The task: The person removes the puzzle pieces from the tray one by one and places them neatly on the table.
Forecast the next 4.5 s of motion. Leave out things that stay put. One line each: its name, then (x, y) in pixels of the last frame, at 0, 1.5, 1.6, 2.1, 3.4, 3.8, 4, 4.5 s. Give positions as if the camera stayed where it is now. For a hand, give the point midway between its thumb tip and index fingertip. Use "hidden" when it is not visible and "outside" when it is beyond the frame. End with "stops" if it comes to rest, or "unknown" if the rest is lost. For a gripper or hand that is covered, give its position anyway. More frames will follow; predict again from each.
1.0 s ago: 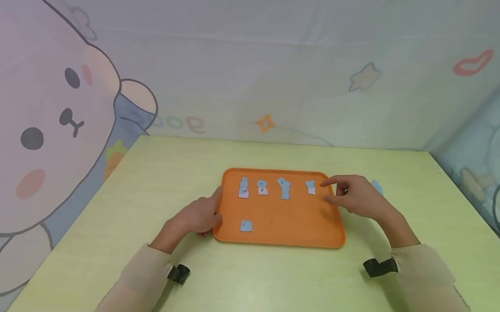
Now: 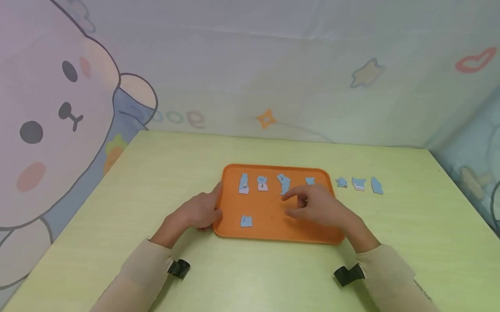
small square blue puzzle piece: (247, 221) (247, 221) (247, 221) (246, 222) (266, 214) (272, 213) (276, 210) (293, 202)
right hand: (281, 205) (249, 219) (249, 219) (249, 218) (268, 211) (274, 210) (277, 207) (293, 200)

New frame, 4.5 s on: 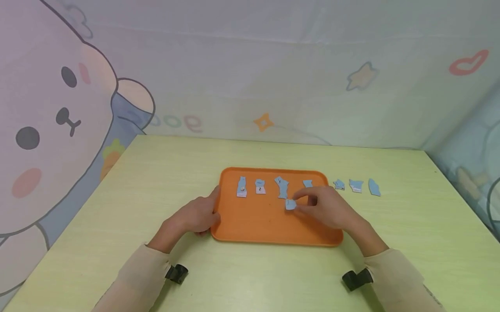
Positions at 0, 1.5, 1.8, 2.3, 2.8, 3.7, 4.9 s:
small square blue puzzle piece: (291, 205) (331, 194) (340, 191) (352, 192) (358, 192) (375, 193) (391, 190)
right hand: (291, 203) (328, 193) (336, 191) (347, 191) (352, 192) (369, 192) (383, 189)

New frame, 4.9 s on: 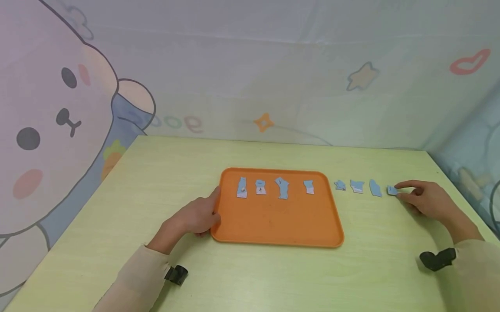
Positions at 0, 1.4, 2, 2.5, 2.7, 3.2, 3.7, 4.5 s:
right hand: (384, 189) (381, 183) (368, 177) (351, 180) (343, 180) (326, 183) (313, 186) (307, 187)

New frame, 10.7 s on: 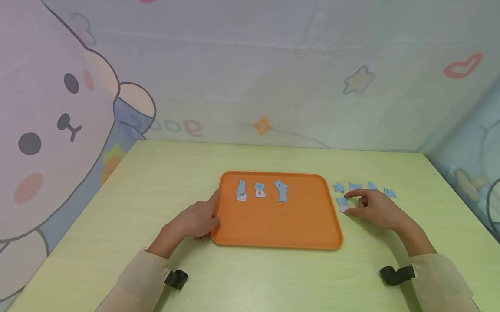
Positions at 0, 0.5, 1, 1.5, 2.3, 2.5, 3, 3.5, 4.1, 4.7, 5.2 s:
right hand: (337, 202) (336, 200) (334, 195) (330, 194) (317, 192) (312, 191) (302, 190) (295, 190) (288, 190) (283, 193) (281, 192)

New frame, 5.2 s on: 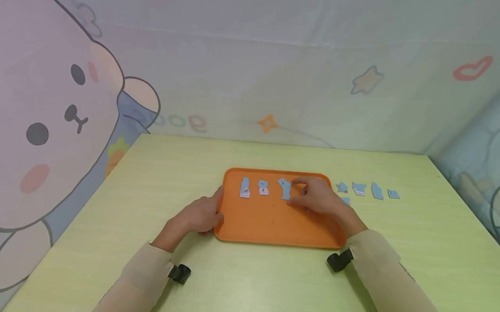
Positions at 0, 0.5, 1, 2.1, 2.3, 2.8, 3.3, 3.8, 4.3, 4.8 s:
long bent blue puzzle piece: (286, 189) (285, 189) (286, 190) (291, 190) (294, 191) (299, 191) (303, 195) (308, 196) (316, 196) (326, 197)
right hand: (285, 190) (283, 189) (284, 189) (290, 192) (292, 192) (298, 194) (302, 197) (307, 198) (314, 197) (322, 199)

